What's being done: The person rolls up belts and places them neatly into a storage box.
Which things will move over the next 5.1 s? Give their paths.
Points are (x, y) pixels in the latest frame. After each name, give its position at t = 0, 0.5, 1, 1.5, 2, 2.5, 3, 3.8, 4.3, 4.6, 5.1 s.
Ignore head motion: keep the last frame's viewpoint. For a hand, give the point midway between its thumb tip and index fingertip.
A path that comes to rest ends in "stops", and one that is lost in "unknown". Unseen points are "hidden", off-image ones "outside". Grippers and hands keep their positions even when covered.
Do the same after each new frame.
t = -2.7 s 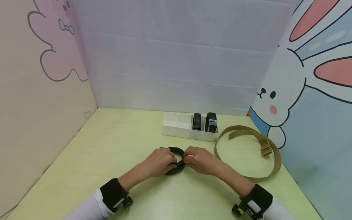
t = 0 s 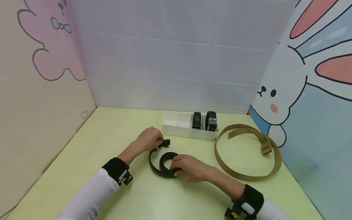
black leather belt: (166, 164) (163, 167) (162, 166) (162, 164) (164, 163) (164, 164) (167, 161) (178, 145) (181, 135) (184, 127) (186, 114)
left hand: (161, 143) (180, 149) (168, 148) (152, 156) (161, 155) (161, 158) (165, 153) (171, 136) (174, 129) (181, 129) (183, 114)
right hand: (173, 173) (167, 176) (167, 176) (166, 175) (165, 174) (165, 173) (182, 148) (185, 145) (186, 137) (187, 129) (189, 115)

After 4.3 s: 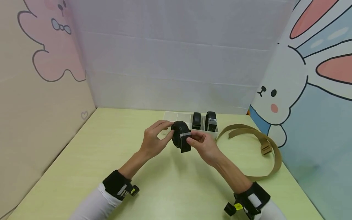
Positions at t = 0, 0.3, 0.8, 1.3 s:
black leather belt: (180, 136) (184, 128) (186, 115) (185, 115)
left hand: (174, 129) (181, 130) (183, 115) (182, 115)
right hand: (186, 138) (187, 130) (188, 116) (185, 118)

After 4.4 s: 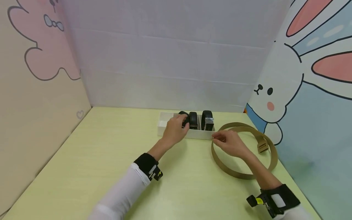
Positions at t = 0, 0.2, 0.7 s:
right hand: (210, 139) (195, 136) (185, 125)

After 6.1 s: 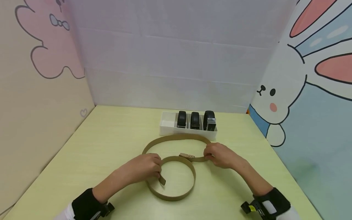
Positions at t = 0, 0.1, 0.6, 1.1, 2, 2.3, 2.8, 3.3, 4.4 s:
tan canvas belt: (176, 164) (176, 161) (176, 154) (173, 156) (169, 155) (168, 155) (167, 154) (166, 153) (165, 153)
left hand: (158, 176) (155, 170) (155, 157) (166, 155) (167, 159) (163, 159) (158, 158) (164, 156) (168, 156)
right hand: (205, 158) (209, 158) (200, 176) (181, 156) (176, 158) (176, 158) (177, 154) (172, 156) (171, 154)

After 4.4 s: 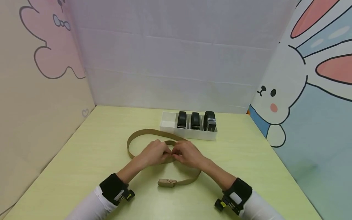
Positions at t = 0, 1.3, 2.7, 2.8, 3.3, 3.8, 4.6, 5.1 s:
tan canvas belt: (165, 153) (168, 151) (172, 153) (173, 154) (170, 159) stops
left hand: (169, 157) (133, 154) (131, 151) (131, 151) (134, 154) (162, 142) (175, 171) (172, 173)
right hand: (171, 155) (187, 160) (188, 163) (188, 164) (188, 168) (180, 168) (179, 166) (179, 138)

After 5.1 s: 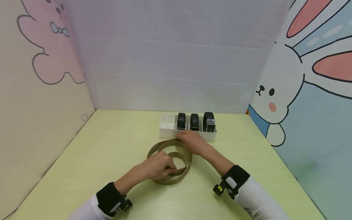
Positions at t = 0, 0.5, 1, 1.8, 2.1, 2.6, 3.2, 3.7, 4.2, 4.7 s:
tan canvas belt: (171, 161) (174, 159) (171, 151) (168, 149) (168, 149) (172, 154) (172, 154) (171, 153) (172, 155) (174, 156)
left hand: (172, 174) (167, 169) (157, 160) (155, 157) (157, 158) (165, 160) (167, 160) (175, 162) (175, 178) (142, 164)
right hand: (179, 139) (194, 147) (221, 151) (224, 158) (210, 168) (184, 174) (173, 159) (175, 157) (177, 159) (183, 163)

